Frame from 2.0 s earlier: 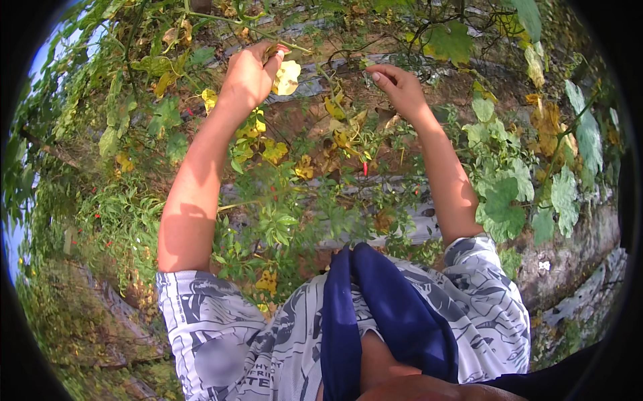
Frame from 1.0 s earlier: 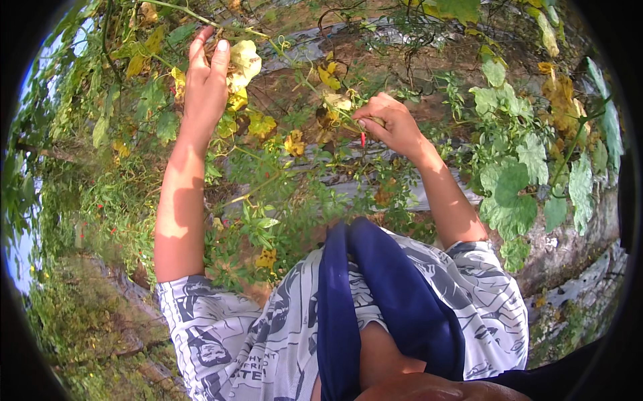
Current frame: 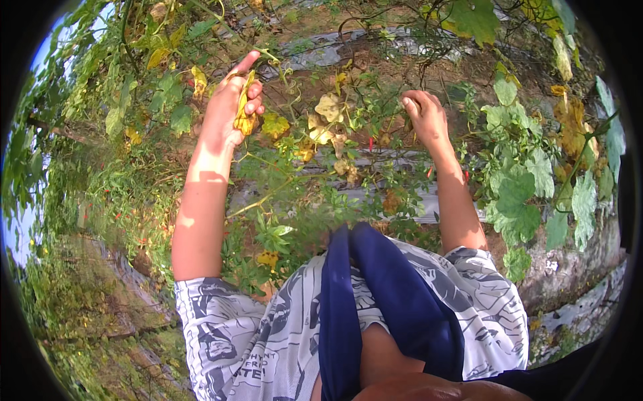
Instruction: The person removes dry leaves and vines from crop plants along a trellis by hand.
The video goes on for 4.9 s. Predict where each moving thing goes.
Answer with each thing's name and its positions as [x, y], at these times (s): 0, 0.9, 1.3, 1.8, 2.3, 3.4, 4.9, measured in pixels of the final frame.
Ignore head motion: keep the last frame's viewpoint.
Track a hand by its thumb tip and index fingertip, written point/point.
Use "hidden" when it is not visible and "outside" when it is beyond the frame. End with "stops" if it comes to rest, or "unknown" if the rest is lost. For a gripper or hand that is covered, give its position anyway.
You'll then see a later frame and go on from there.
thin green vine: [286, 80] [302, 24] [310, 50] [305, 76] [321, 80] [316, 76] [350, 75]
curled golden leaf: [340, 82] [340, 82] [340, 82] [365, 149] [361, 144] hidden hidden
small cream leaf: hidden hidden [358, 91] [351, 125] [361, 116] [375, 110] [399, 81]
left hand: [243, 78]/[254, 53] [291, 115]/[281, 92] [326, 109]/[336, 96] [358, 138]/[350, 145] [342, 136]/[347, 134] [336, 138]/[334, 144] [370, 136]/[373, 131]
right hand: [408, 100]/[408, 94] [341, 72]/[320, 63] [367, 90]/[365, 76] [379, 125]/[375, 113] [385, 133]/[382, 127] [421, 86]/[427, 81] [393, 95]/[394, 102]

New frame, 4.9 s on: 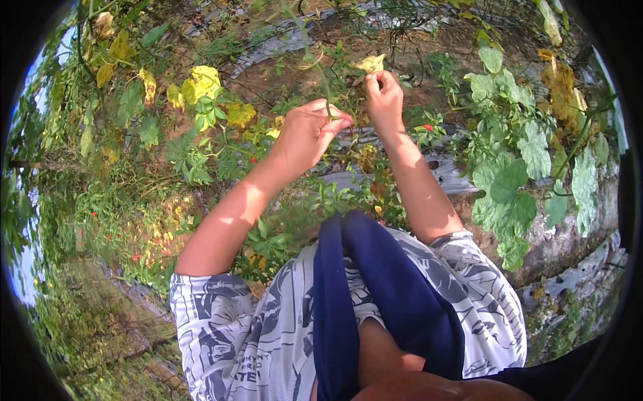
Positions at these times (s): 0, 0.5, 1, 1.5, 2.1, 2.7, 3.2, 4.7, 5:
thin green vine: [315, 65] [312, 42] hidden hidden hidden hidden hidden hidden hidden
small cream leaf: [371, 63] [343, 117] hidden hidden hidden hidden hidden hidden hidden
yellow leaf with brown spots: [268, 142] [268, 142] [268, 142] [268, 142] [283, 133] [317, 164] [319, 172] hidden hidden
speckled yellow leaf: [240, 114] [240, 114] [240, 114] [240, 114] [240, 114] [290, 130] [273, 133] [286, 127] hidden
left hand: [345, 124]/[347, 119] [313, 99]/[314, 78] [255, 98]/[253, 82] [227, 140]/[218, 139] [239, 118]/[238, 115] [290, 149]/[290, 137] [291, 152]/[291, 139] [289, 150]/[283, 156] [293, 160]/[283, 164]
right hand: [366, 78]/[368, 85] [359, 133]/[360, 126] [269, 131]/[278, 120] [281, 127]/[281, 123] [288, 123]/[289, 127] [323, 151]/[317, 147] [312, 151]/[320, 151] [303, 157]/[304, 153] [315, 101]/[315, 100]

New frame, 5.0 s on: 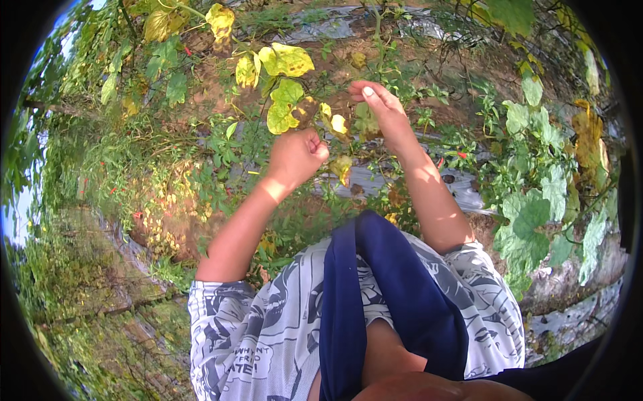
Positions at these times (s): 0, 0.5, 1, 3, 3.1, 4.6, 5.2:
left hand: [324, 145]/[313, 147] [310, 148]/[310, 141] [317, 134]/[306, 121] [342, 108]/[337, 67] [342, 97]/[337, 55] unknown
right hand: [360, 90]/[358, 89] [324, 140]/[328, 135] [325, 125]/[320, 125] [438, 192]/[441, 174] [441, 201]/[445, 180] unknown

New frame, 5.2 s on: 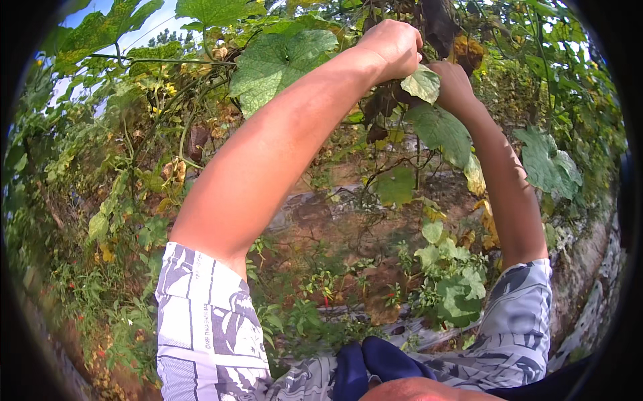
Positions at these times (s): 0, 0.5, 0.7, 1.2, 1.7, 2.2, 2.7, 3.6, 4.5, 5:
large dark brown dead leaf: [438, 25] [438, 25] [432, 29] [443, 46] hidden hidden hidden hidden hidden hidden
crumpled orange-brown leaf: [467, 52] [467, 52] [467, 52] [469, 57] [470, 61] [456, 69] [457, 62] hidden hidden hidden
left hand: [412, 53]/[413, 39] [374, 73]/[372, 72] [377, 70]/[372, 66] [386, 63]/[376, 60] [390, 42]/[389, 38] [381, 38]/[380, 37] [375, 48]/[371, 45] [405, 40]/[391, 40] [409, 49]/[399, 44] [401, 44]/[384, 39]
right hand: [429, 82]/[425, 78] [448, 9]/[448, 7] [427, 4]/outside [459, 34]/[462, 27] [474, 81]/[474, 76] [450, 44]/[448, 40] [457, 45]/[464, 47] [458, 73]/[453, 68] [443, 23]/[434, 22] [478, 77]/[469, 83]

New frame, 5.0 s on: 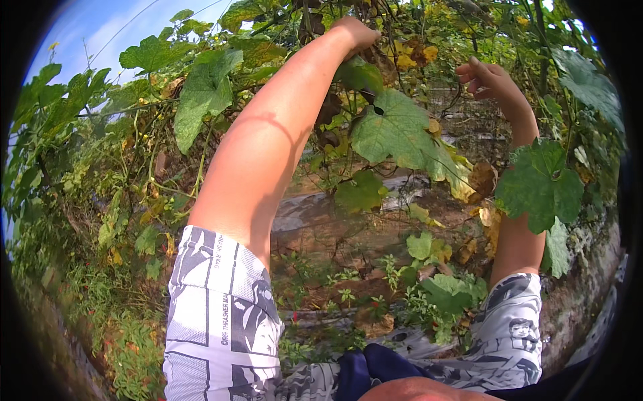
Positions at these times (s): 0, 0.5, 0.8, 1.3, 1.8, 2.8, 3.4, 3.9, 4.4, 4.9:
curled brown and yellow leaf: hidden [371, 20] [318, 16] hidden hidden hidden hidden hidden hidden hidden
small yellow leaf: [435, 54] [435, 54] [452, 67] [483, 87] [473, 91] hidden hidden hidden hidden hidden
shriveled brown leaf: hidden hidden hidden hidden hidden hidden [331, 29] [352, 26] [388, 116] hidden
left hand: [385, 37]/[369, 35] outside outside [389, 173]/[395, 149] [402, 70]/[383, 69] [374, 93]/[369, 78] [370, 66]/[372, 49] [372, 70]/[371, 60] [354, 169]/[368, 155] [342, 30]/[330, 18]
right hand: [473, 65]/[467, 73] [438, 36]/[436, 34] [472, 37]/[458, 31] [480, 47]/[470, 39] [476, 61]/[467, 56] [535, 86]/[531, 79] [401, 99]/[395, 90] [352, 16]/[349, 14] [374, 85]/[376, 82] [357, 62]/[359, 58]

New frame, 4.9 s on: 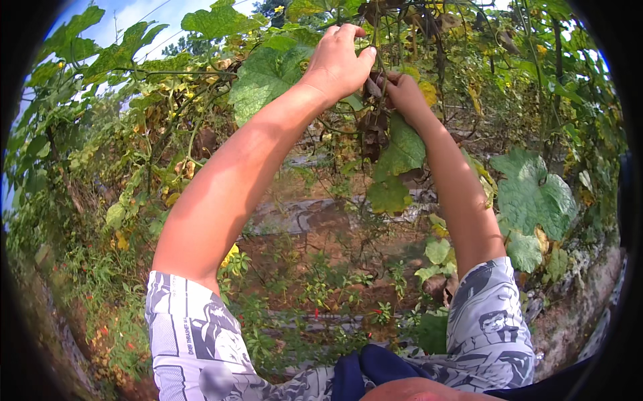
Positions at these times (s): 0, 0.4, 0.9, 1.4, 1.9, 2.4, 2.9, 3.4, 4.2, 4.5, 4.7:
folded brown dead leaf: hidden hidden hidden hidden hidden [407, 189] [414, 153] hidden hidden hidden hidden
left hand: [374, 51]/[360, 34] [374, 62]/[362, 52] [362, 244]/[377, 206] [323, 138]/[317, 126] [382, 181]/[398, 149] [374, 202]/[394, 196] [421, 108]/[423, 111] [424, 100]/[426, 101] [399, 202]/[401, 165] [372, 263]/[392, 224] [359, 278]/[379, 243]
right hand: [380, 81]/[381, 75] [401, 165]/[398, 159] [387, 117]/[383, 119] [385, 251]/[372, 242] [424, 231]/[423, 227] [439, 169]/[438, 165] [400, 171]/[408, 151] [391, 173]/[398, 162] [470, 38]/[467, 35] [438, 17]/[451, 11] [449, 28]/[454, 22]

